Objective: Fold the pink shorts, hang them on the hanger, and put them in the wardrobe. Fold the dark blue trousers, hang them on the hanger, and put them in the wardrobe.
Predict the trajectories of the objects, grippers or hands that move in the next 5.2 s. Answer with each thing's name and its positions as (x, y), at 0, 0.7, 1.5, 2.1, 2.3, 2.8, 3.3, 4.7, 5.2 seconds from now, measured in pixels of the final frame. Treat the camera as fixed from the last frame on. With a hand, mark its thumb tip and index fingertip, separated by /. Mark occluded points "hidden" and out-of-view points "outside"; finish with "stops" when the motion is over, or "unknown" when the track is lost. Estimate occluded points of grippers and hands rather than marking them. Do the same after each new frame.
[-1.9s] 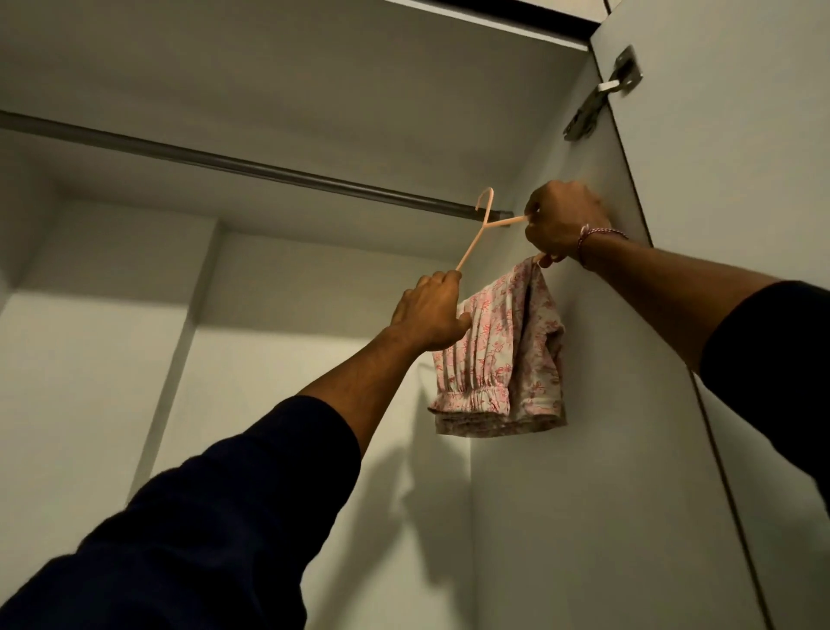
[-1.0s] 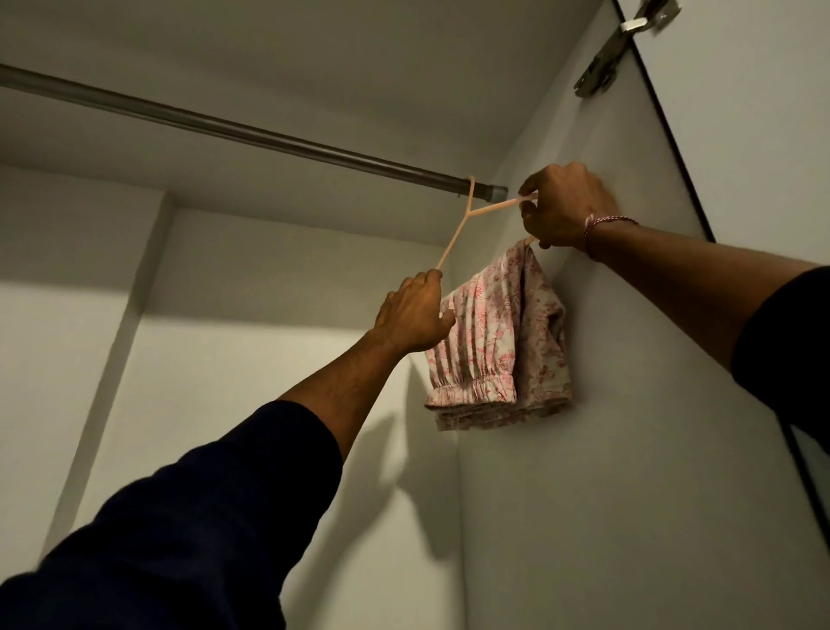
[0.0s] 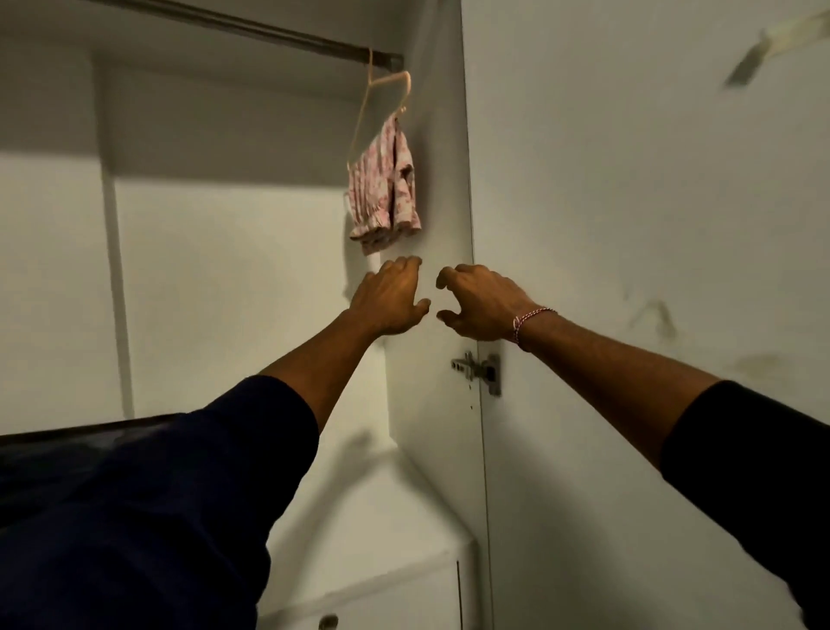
left hand: (429, 299)/(414, 259) outside unknown
right hand: (437, 315)/(440, 281) outside unknown

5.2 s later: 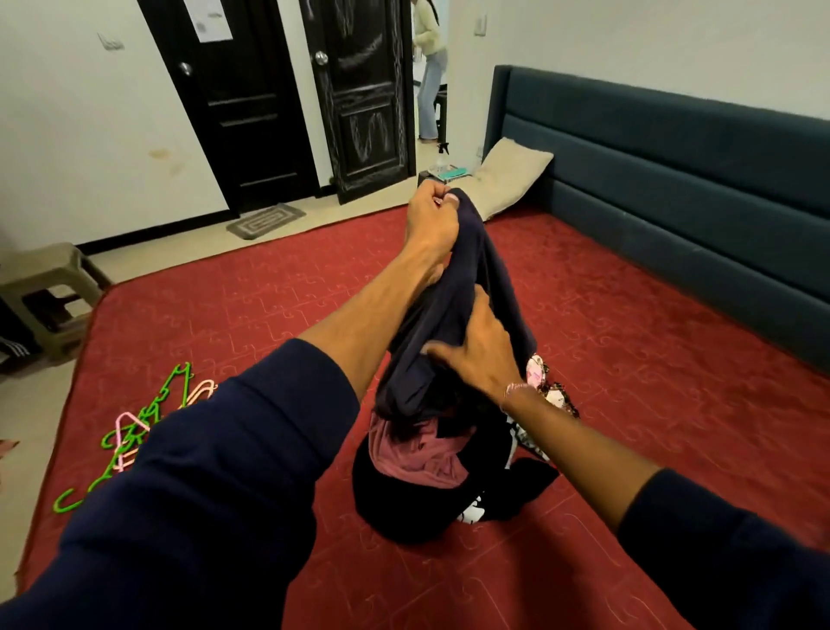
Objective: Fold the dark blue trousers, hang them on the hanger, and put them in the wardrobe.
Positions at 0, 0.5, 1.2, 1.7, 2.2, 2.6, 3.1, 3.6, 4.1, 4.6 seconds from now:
dark blue trousers: (454, 312) (469, 303) (387, 248) (417, 240) (322, 93) (94, 263) outside outside (79, 425) outside
left hand: (447, 200)/(454, 202) (426, 350)/(408, 281) (299, 23)/(328, 14) outside outside unknown
right hand: (423, 341)/(466, 296) (482, 201)/(475, 201) (374, 168)/(428, 97) outside outside unknown

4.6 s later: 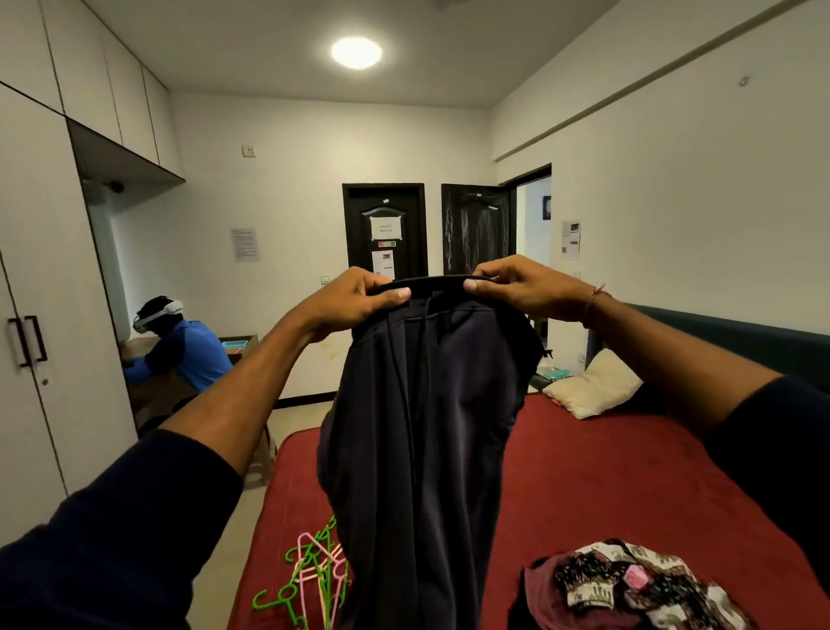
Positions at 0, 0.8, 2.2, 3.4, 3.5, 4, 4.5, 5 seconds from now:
dark blue trousers: (421, 442) (450, 437) (428, 404) (420, 418) (421, 419) (460, 407) (462, 409) (455, 422)
left hand: (408, 291)/(407, 311) (379, 308)/(331, 321) (346, 265)/(334, 234) (372, 264)/(363, 267) (376, 262)/(365, 265) (420, 250)/(395, 228) (408, 239)/(409, 242) (468, 283)/(430, 258)
right hand: (468, 285)/(469, 302) (512, 271)/(486, 294) (482, 268)/(483, 250) (461, 326)/(438, 318) (468, 321)/(435, 313) (441, 249)/(450, 250) (426, 247)/(427, 247) (443, 253)/(444, 259)

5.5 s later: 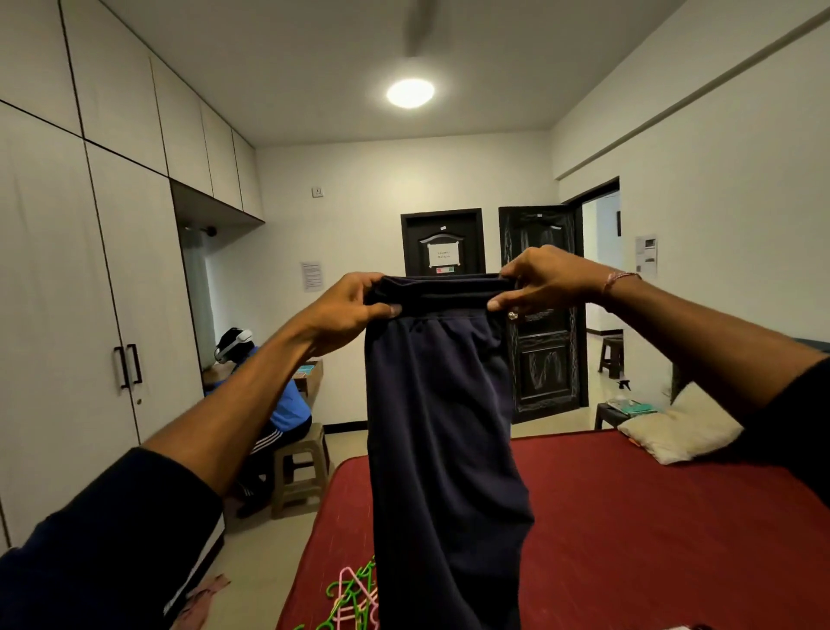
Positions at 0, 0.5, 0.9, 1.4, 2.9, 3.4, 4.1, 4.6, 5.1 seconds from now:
dark blue trousers: (445, 455) (445, 450) (446, 447) (406, 455) (613, 481) outside outside outside outside
left hand: (398, 312)/(411, 292) (390, 303)/(379, 265) (445, 290)/(423, 289) (442, 279)/(405, 270) (386, 214)/(331, 280) outside outside outside outside
right hand: (490, 306)/(503, 306) (461, 295)/(462, 260) (438, 282)/(443, 248) (491, 377)/(498, 423) (732, 314)/(718, 311) outside outside outside outside

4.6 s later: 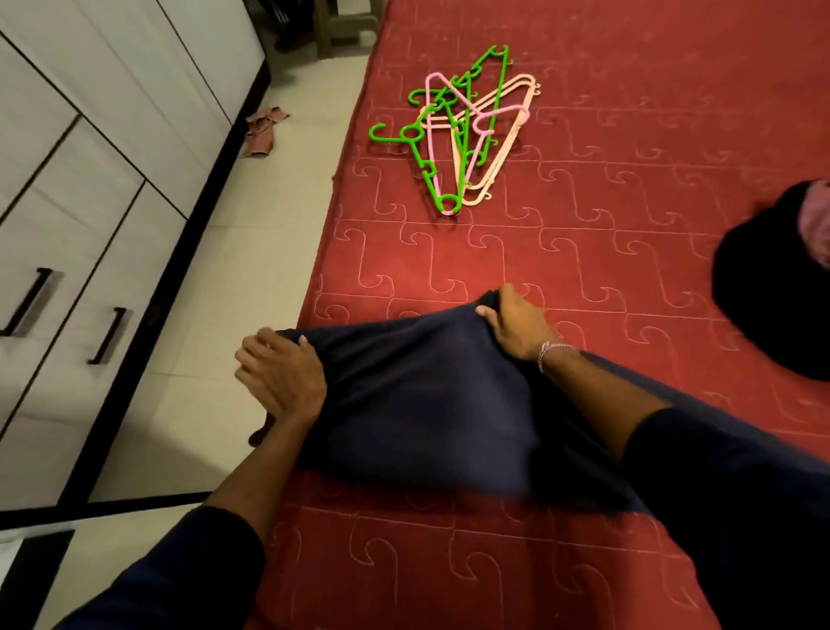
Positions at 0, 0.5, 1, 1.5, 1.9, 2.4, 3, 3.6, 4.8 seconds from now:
dark blue trousers: (473, 416) (589, 441) (649, 449) (696, 460) (654, 444) (688, 457) (714, 451) (705, 453) (595, 432)
left hand: (303, 340)/(270, 344) (592, 373)/(586, 362) (676, 369)/(658, 374) (728, 396)/(710, 383) (821, 504)/(801, 481) outside outside/(824, 360) (812, 382)/(804, 368) (750, 537)/(713, 499)
right hand: (483, 310)/(499, 307) (675, 415)/(683, 396) (810, 414)/(801, 421) outside outside outside outside outside outside

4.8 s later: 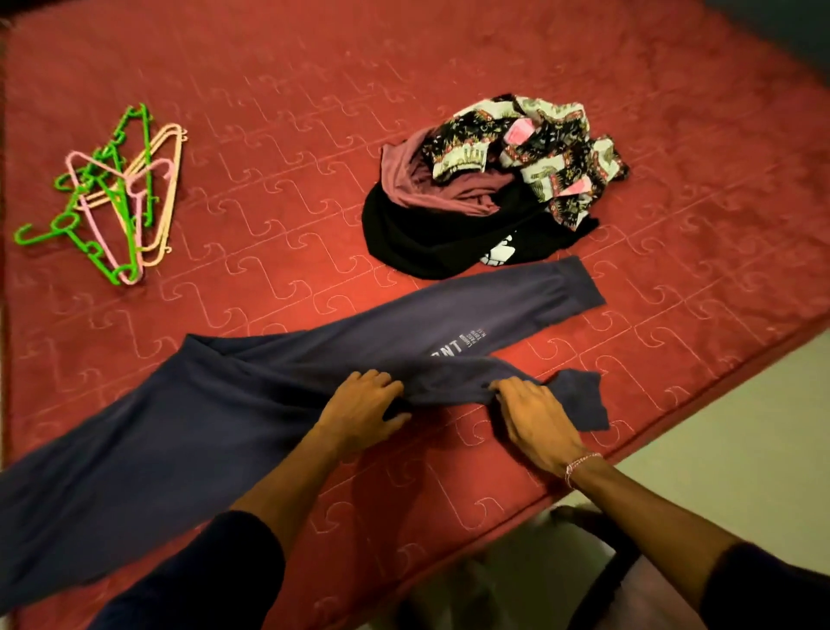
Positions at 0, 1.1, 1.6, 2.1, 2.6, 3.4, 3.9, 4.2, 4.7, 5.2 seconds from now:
dark blue trousers: (279, 409) (390, 340) (385, 333) (400, 322) (359, 342) (224, 398) (186, 413) (174, 417) (123, 417) (123, 417)
left hand: (407, 416)/(390, 403) (413, 304)/(403, 306) (414, 302)/(406, 304) (421, 286)/(413, 297) (384, 317)/(374, 312) (183, 387)/(169, 373) (182, 395)/(148, 375) (169, 398)/(150, 373) (124, 397)/(114, 371) (148, 350)/(83, 320)
right hand: (508, 401)/(497, 390) (564, 269)/(568, 268) (574, 258)/(594, 269) (596, 248)/(607, 262) (548, 270)/(557, 255) (197, 343)/(224, 360) (170, 344)/(190, 338) (174, 335)/(187, 314) (187, 365)/(189, 333) (96, 303)/(89, 276)

